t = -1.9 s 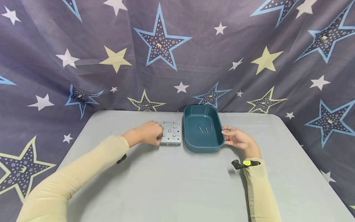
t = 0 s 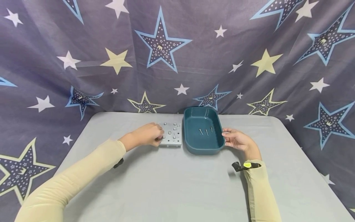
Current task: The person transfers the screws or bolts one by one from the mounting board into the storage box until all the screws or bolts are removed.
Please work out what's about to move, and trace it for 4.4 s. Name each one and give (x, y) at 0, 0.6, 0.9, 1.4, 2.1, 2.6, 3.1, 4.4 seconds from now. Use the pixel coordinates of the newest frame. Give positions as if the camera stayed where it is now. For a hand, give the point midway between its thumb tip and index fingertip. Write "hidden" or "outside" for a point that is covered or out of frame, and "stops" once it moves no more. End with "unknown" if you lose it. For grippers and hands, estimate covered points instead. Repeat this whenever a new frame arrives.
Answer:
left hand: (153, 139) (158, 137) (158, 137) (158, 137) (158, 137) (159, 136) (159, 136) (161, 133)

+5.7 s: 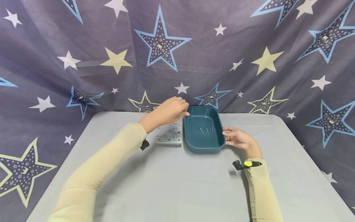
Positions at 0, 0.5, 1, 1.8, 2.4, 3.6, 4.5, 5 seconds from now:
small silver screw: hidden hidden (203, 111) (202, 120) (200, 127) (199, 130) stops
left hand: (182, 114) (194, 110) (199, 109) (196, 116) (193, 122) (193, 125) stops

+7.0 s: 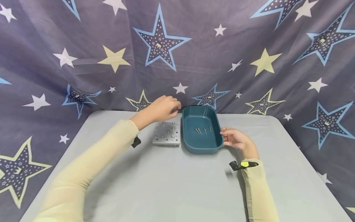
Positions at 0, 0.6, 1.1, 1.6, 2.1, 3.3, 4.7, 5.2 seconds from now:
left hand: (174, 110) (157, 122) (155, 126) stops

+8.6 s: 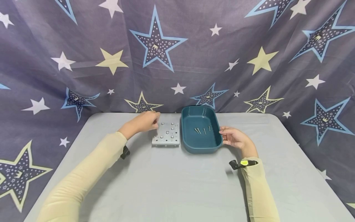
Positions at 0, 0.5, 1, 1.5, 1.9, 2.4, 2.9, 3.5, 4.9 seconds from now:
small silver screw: (157, 130) (163, 121) (176, 117) (189, 113) (195, 116) (195, 121) (195, 126) (194, 130) (193, 131)
left hand: (152, 124) (158, 114) (169, 109) (184, 110) (190, 111) (191, 116) (191, 120) (189, 124) (188, 125)

